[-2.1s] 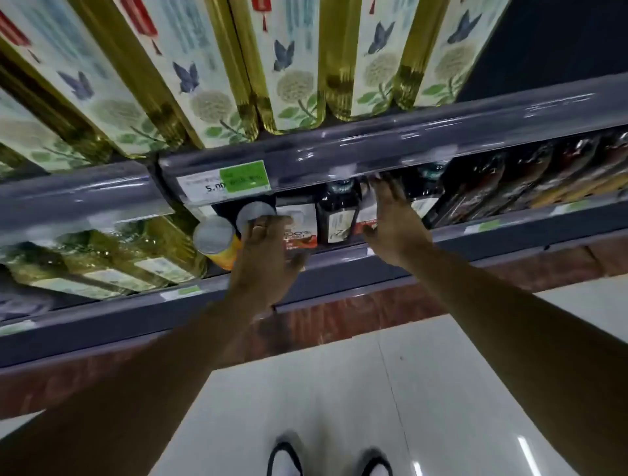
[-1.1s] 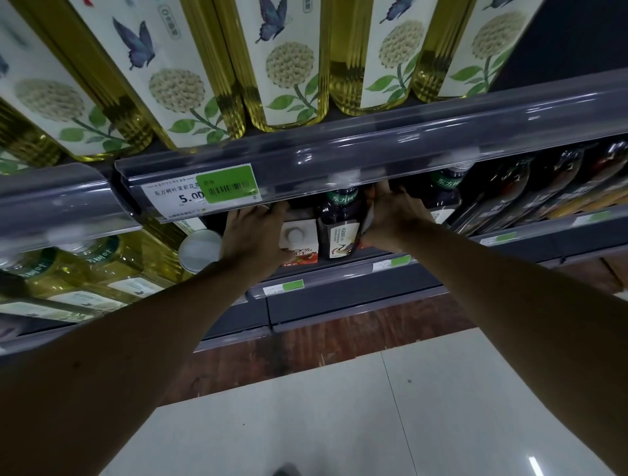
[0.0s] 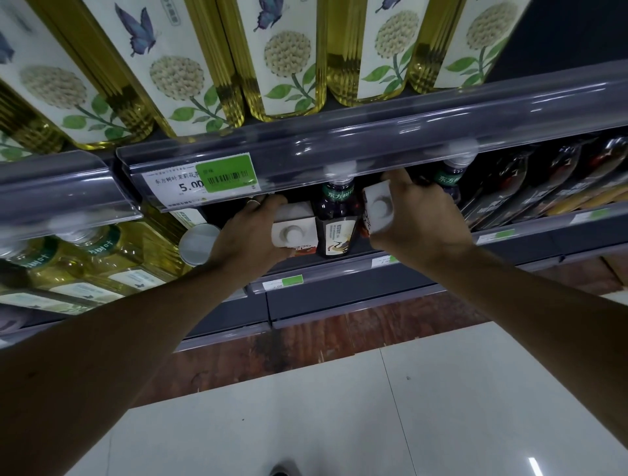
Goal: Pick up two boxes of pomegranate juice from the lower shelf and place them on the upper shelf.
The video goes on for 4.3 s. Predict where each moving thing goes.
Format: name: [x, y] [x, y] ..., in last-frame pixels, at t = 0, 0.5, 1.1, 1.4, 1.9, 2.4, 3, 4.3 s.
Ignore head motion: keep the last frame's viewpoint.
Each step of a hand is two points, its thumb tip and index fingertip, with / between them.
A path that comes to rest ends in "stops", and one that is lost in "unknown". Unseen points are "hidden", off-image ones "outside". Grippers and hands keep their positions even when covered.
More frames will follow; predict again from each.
red and white pomegranate juice carton: [295, 233] [294, 242] [305, 317] [356, 375] hidden hidden hidden hidden
red and white pomegranate juice carton: [379, 209] [407, 219] [438, 307] [539, 384] hidden hidden hidden hidden
left hand: [294, 253]/[283, 203] [298, 265]/[284, 218] [313, 342]/[275, 270] [355, 375]/[309, 295] unknown
right hand: [382, 235]/[391, 191] [402, 256]/[417, 192] [462, 320]/[458, 258] [593, 349]/[541, 323] unknown

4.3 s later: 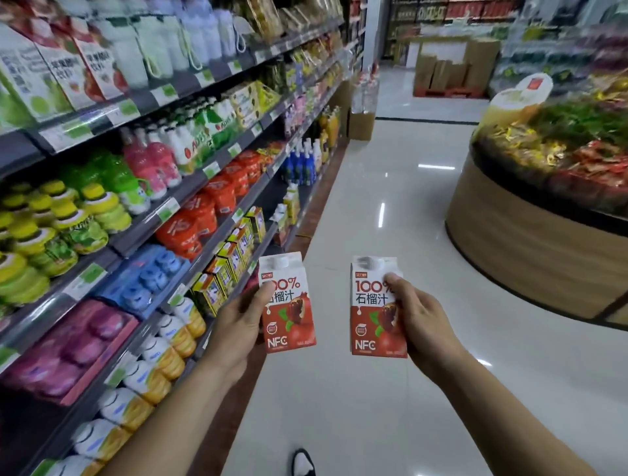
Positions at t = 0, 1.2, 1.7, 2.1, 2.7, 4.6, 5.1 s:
red and white pomegranate juice carton: [286, 302] [155, 200] outside outside outside hidden outside
red and white pomegranate juice carton: [378, 307] [209, 157] [62, 162] outside outside outside outside
left hand: [272, 284]/[282, 291] [135, 180]/[130, 204] outside outside unknown
right hand: [391, 277]/[373, 290] [202, 131]/[200, 145] [38, 108]/[13, 136] outside outside outside outside

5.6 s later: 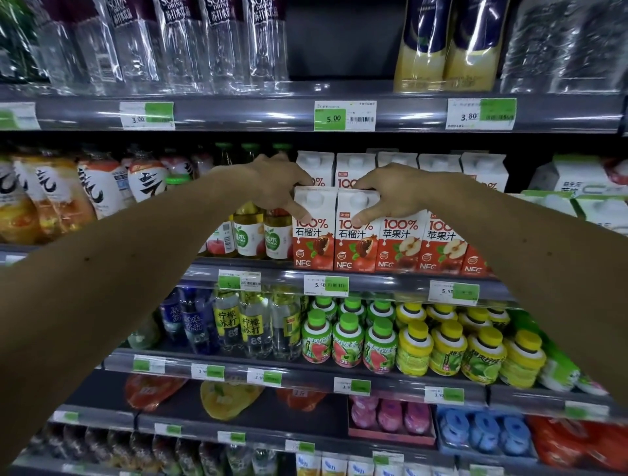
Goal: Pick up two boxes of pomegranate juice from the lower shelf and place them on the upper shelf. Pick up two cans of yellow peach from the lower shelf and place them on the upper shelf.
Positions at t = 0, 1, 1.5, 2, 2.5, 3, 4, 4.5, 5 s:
left hand: [306, 210]/[311, 185] outside unknown
right hand: [349, 222]/[352, 187] outside outside outside outside outside outside outside outside

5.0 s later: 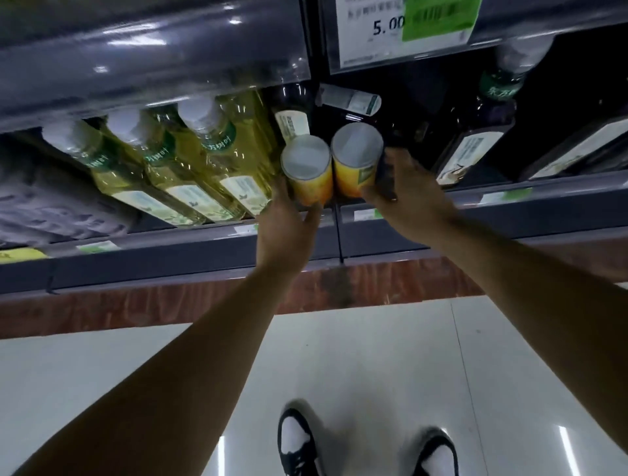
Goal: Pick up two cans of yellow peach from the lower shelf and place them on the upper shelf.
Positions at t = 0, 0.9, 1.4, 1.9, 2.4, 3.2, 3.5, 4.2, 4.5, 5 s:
yellow peach can: [308, 172] [312, 167] [322, 175] hidden hidden hidden hidden hidden hidden hidden
yellow peach can: [356, 160] [363, 155] [411, 172] hidden hidden hidden hidden hidden hidden hidden
left hand: [317, 202]/[293, 189] [341, 191]/[295, 172] [356, 208]/[318, 169] unknown
right hand: [365, 190]/[381, 158] [347, 194]/[368, 136] [393, 224]/[416, 170] unknown

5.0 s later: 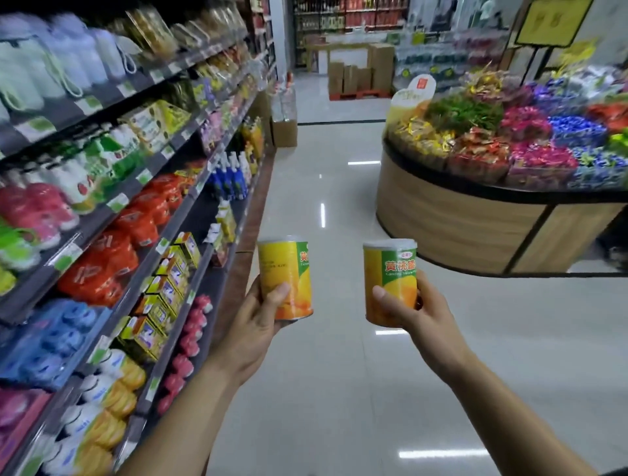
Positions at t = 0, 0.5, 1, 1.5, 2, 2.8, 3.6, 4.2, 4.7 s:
yellow peach can: [286, 279] [306, 176] [279, 139] [213, 119] [163, 102] [164, 69] outside outside outside
yellow peach can: [391, 283] [369, 167] [326, 118] [253, 88] [196, 73] [166, 63] outside outside outside
left hand: [291, 284]/[291, 269] [313, 167]/[310, 170] [288, 131]/[279, 137] [217, 119]/[206, 116] [170, 102]/[141, 127] [171, 79]/[124, 106] outside outside outside
right hand: [379, 291]/[385, 270] [361, 171]/[366, 165] [321, 122]/[322, 118] [253, 95]/[248, 92] [197, 84]/[184, 77] [161, 82]/[137, 79] outside outside outside

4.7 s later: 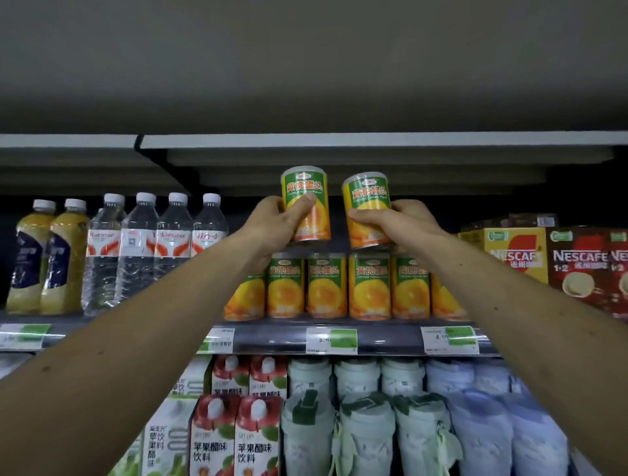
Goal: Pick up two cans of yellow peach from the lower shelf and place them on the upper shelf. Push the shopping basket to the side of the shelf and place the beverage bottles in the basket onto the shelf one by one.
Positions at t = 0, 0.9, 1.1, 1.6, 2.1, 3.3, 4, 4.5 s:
yellow peach can: [306, 203] [325, 224] [325, 224] [326, 224] [327, 223] [320, 254] hidden hidden
yellow peach can: [368, 210] [367, 222] [366, 222] [367, 222] [367, 222] [362, 253] hidden hidden
left hand: [312, 194]/[304, 210] [332, 218]/[323, 223] [334, 218]/[324, 224] [339, 230]/[327, 230] [337, 230]/[322, 228] [162, 457]/[175, 396] unknown
right hand: [348, 211]/[369, 215] [347, 222]/[371, 226] [347, 223]/[371, 225] [350, 229]/[370, 225] [355, 227]/[381, 220] [299, 426]/[295, 379] outside unknown

